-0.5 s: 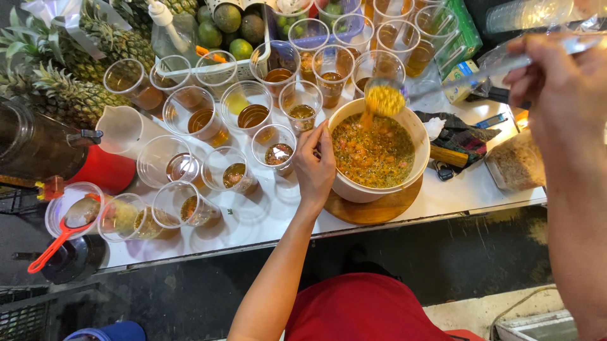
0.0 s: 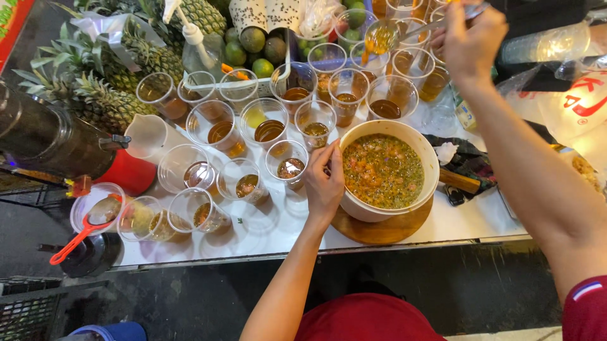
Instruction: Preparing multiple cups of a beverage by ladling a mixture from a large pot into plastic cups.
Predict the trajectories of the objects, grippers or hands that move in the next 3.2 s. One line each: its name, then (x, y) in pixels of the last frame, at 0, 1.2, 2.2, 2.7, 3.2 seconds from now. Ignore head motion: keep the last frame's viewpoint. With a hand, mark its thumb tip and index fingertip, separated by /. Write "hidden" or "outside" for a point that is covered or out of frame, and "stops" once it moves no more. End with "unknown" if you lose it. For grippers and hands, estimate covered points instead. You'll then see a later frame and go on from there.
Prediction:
metal ladle: (403, 33) (402, 39) (416, 167) (421, 147) (424, 147)
white pot of passion fruit mixture: (387, 172) (387, 172) (387, 172) (387, 172) (397, 164)
left hand: (335, 150)/(337, 139) (338, 150)/(339, 138) (345, 151)/(344, 139) (362, 169)/(353, 171) (361, 168)/(362, 160)
right hand: outside/(443, 17) (422, 55)/(418, 48) (432, 184)/(427, 169) (435, 131)/(434, 127) (436, 178)/(436, 181)

